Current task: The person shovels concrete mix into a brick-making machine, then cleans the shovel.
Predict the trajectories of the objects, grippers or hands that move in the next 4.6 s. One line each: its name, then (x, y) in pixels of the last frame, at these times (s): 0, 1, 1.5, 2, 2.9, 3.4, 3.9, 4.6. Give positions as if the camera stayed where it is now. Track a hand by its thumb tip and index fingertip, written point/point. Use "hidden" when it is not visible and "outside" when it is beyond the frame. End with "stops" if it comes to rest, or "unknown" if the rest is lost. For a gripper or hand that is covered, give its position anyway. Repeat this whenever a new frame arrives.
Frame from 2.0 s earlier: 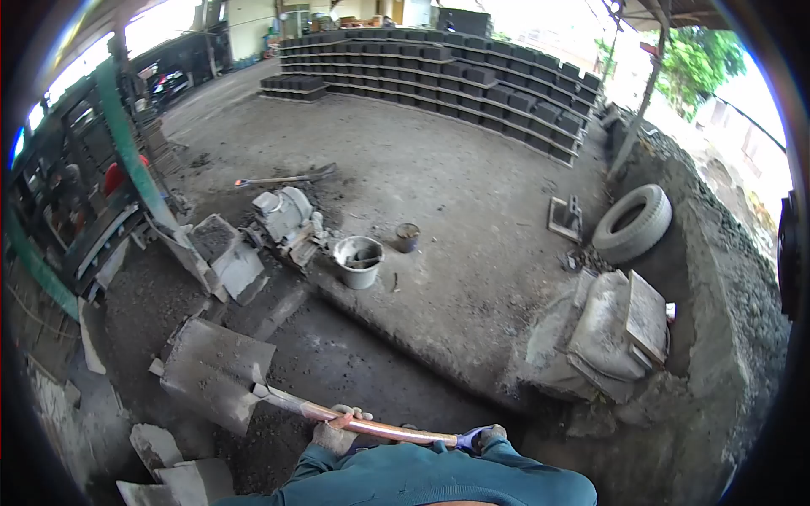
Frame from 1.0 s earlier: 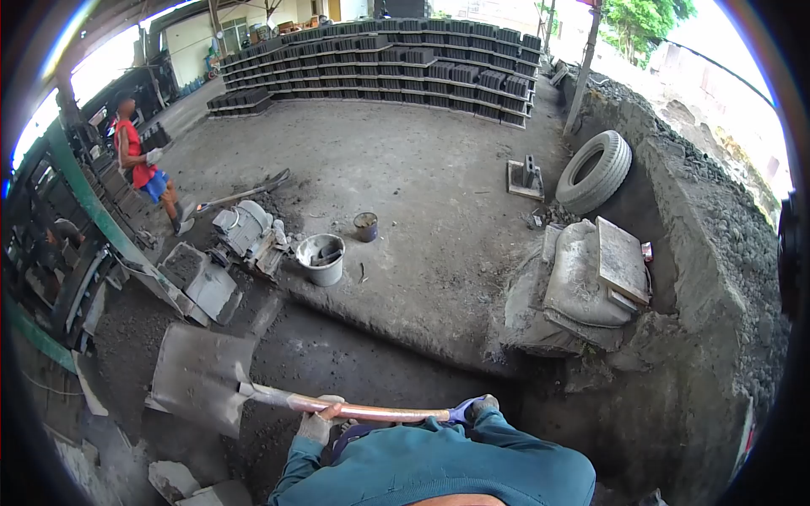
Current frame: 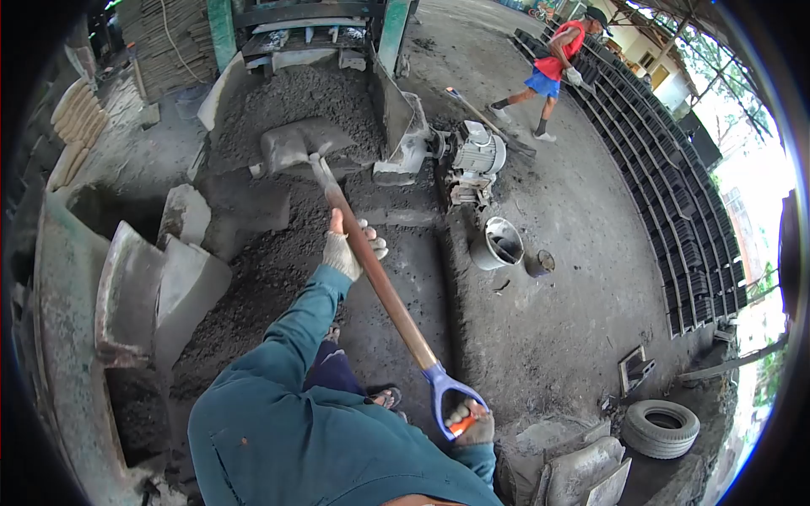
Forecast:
shovel with wooden shaft and blue D-grip: (348, 221) (329, 140) (396, 191) (393, 219) (356, 165) (406, 157) (422, 153) (337, 116)
left hand: (334, 209)/(364, 225) (304, 98)/(325, 110) (383, 179)/(416, 203) (381, 210)/(407, 232) (339, 126)/(359, 145) (365, 101)/(392, 122) (371, 141)/(424, 150) (308, 89)/(314, 97)
right hand: (473, 404)/(469, 408) (386, 232)/(377, 234) (515, 410)/(506, 415) (498, 418)/(493, 422) (411, 297)/(410, 298) (574, 360)/(589, 338) unknown

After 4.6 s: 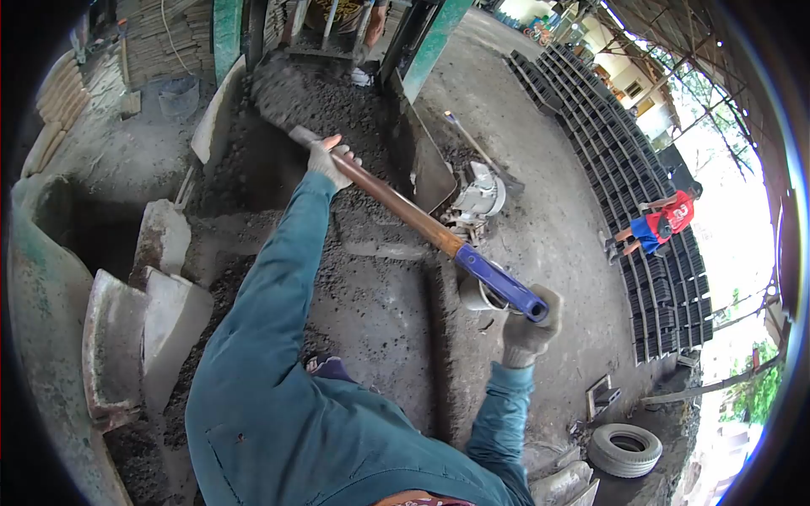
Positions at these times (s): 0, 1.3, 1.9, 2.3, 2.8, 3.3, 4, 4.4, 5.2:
shovel with wooden shaft and blue D-grip: (386, 197) (392, 367) (372, 280) (361, 311) (382, 378) (401, 384) (359, 374) (305, 331) (334, 344)
left hand: (335, 134)/(341, 145) (397, 390)/(396, 398) (371, 295)/(374, 310) (361, 329)/(351, 341) (387, 389)/(384, 389) (448, 411)/(445, 416) (361, 387)/(359, 393) (299, 357)/(291, 372) (333, 342)/(332, 351)
right hand: (525, 287)/(533, 288) (452, 431)/(441, 434) (390, 308)/(393, 310) (377, 365)/(378, 363) (422, 455)/(423, 454) (466, 483)/(468, 478) (393, 443)/(397, 439) (299, 394)/(302, 393) (360, 419)/(359, 420)

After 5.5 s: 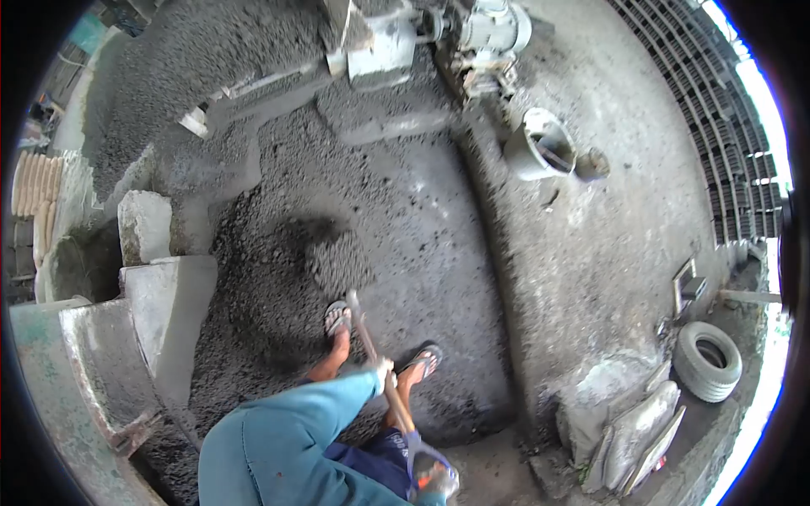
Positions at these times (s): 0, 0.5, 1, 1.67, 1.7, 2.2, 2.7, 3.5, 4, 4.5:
shovel with wooden shaft and blue D-grip: (371, 350) (301, 323) (307, 329) (247, 145) (249, 144) (434, 320) (406, 236) (343, 200) (372, 254) (417, 360)
left hand: (392, 361)/(387, 361) (368, 372)/(368, 382) (339, 300)/(340, 308) (279, 140)/(286, 149) (281, 141)/(289, 149) (471, 355)/(468, 359) (414, 240)/(410, 244) (332, 215)/(324, 228) (384, 272)/(380, 270) (464, 393)/(458, 383)
right hand: (437, 465)/(438, 464) (478, 458)/(479, 457) (477, 447)/(493, 439) (304, 189)/(300, 188) (318, 194)/(313, 194) (512, 453)/(513, 452) (469, 303)/(470, 304) (369, 273)/(373, 272) (424, 360)/(426, 359) (513, 463)/(516, 461)

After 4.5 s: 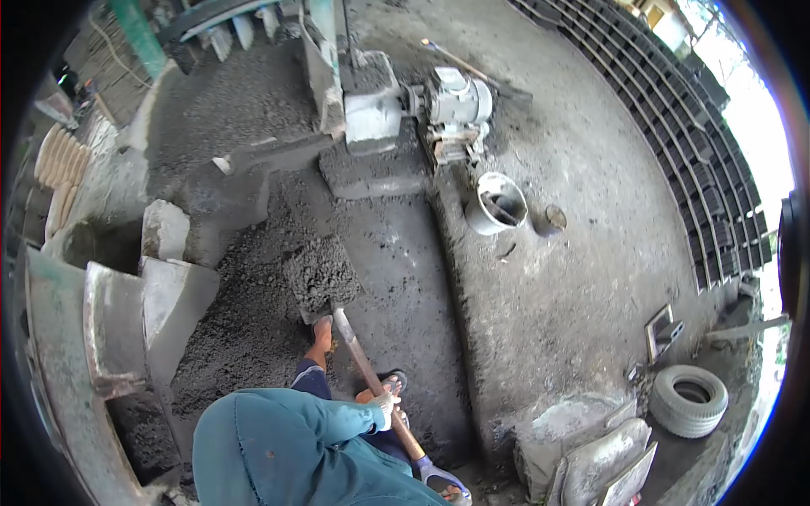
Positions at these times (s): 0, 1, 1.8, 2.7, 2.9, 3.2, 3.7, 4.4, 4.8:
shovel with wooden shaft and blue D-grip: (362, 361) (297, 287) (310, 257) (329, 343) (281, 285) (291, 385) (286, 418) (340, 335) (326, 312)
left hand: (399, 394)/(397, 387) (306, 313)/(306, 324) (285, 300)/(286, 312) (370, 371)/(373, 377) (322, 316)/(324, 327) (272, 358)/(281, 369) (264, 417)/(269, 417) (347, 317)/(353, 321) (330, 301)/(332, 306)
right hand: (444, 468)/(447, 467) (302, 356)/(310, 353) (334, 319)/(339, 318) (457, 459)/(454, 457) (437, 414)/(435, 412) (449, 397)/(450, 386) (378, 317)/(377, 310) (486, 276)/(490, 269) (446, 272)/(447, 268)

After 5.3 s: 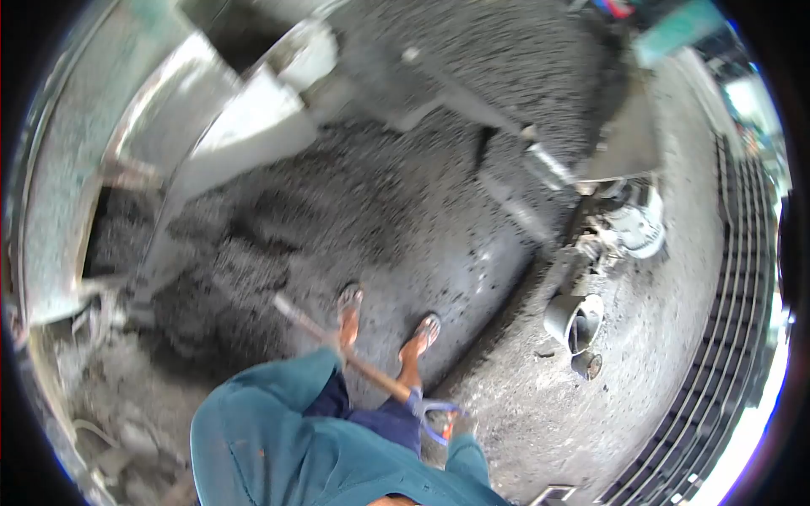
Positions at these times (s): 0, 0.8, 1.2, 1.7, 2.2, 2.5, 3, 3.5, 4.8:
shovel with wooden shaft and blue D-grip: (332, 342) (684, 230) (494, 143) (230, 199) (298, 318) (310, 357) (320, 402) (303, 385) (493, 247)
left hand: (339, 326)/(342, 329) (672, 142)/(653, 152) (529, 216)/(513, 234) (213, 139)/(221, 153) (266, 266)/(270, 281) (275, 289)/(276, 304) (278, 312)/(279, 328) (286, 326)/(286, 341) (492, 187)/(510, 243)
right hand: (461, 409)/(453, 407) (568, 492)/(572, 493) (446, 400)/(450, 399) (414, 389)/(415, 381) (460, 433)/(467, 416) (444, 437)/(461, 424) (450, 456)/(448, 445) (390, 471)/(402, 462) (429, 501)/(421, 501)

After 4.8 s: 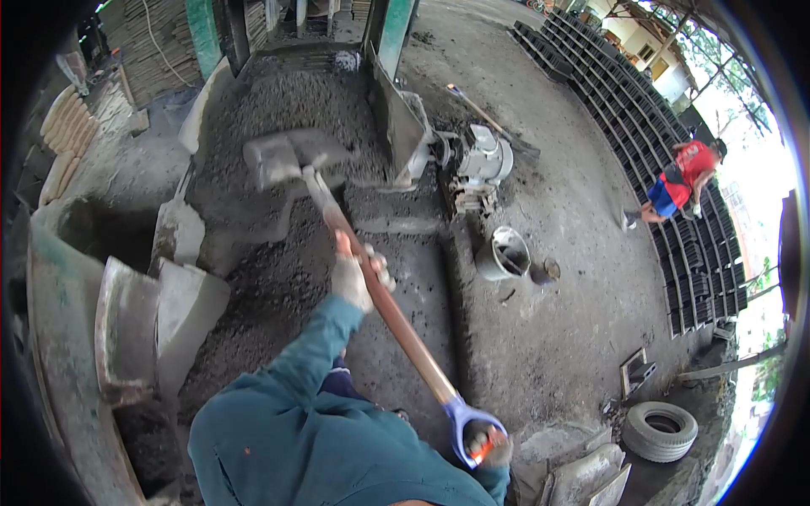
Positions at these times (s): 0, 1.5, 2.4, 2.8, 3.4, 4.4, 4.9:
shovel with wooden shaft and blue D-grip: (361, 259) (399, 306) (369, 227) (366, 173) (437, 227) (321, 264) (329, 427)
left hand: (334, 234)/(365, 251) (433, 330)/(428, 337) (346, 174)/(371, 198) (344, 103)/(355, 123) (362, 187)/(456, 205) (333, 260)/(338, 266) (274, 427)/(281, 429)
right hand: (492, 431)/(488, 437) (500, 477)/(493, 480) (446, 405)/(443, 405) (463, 336)/(449, 325) unknown

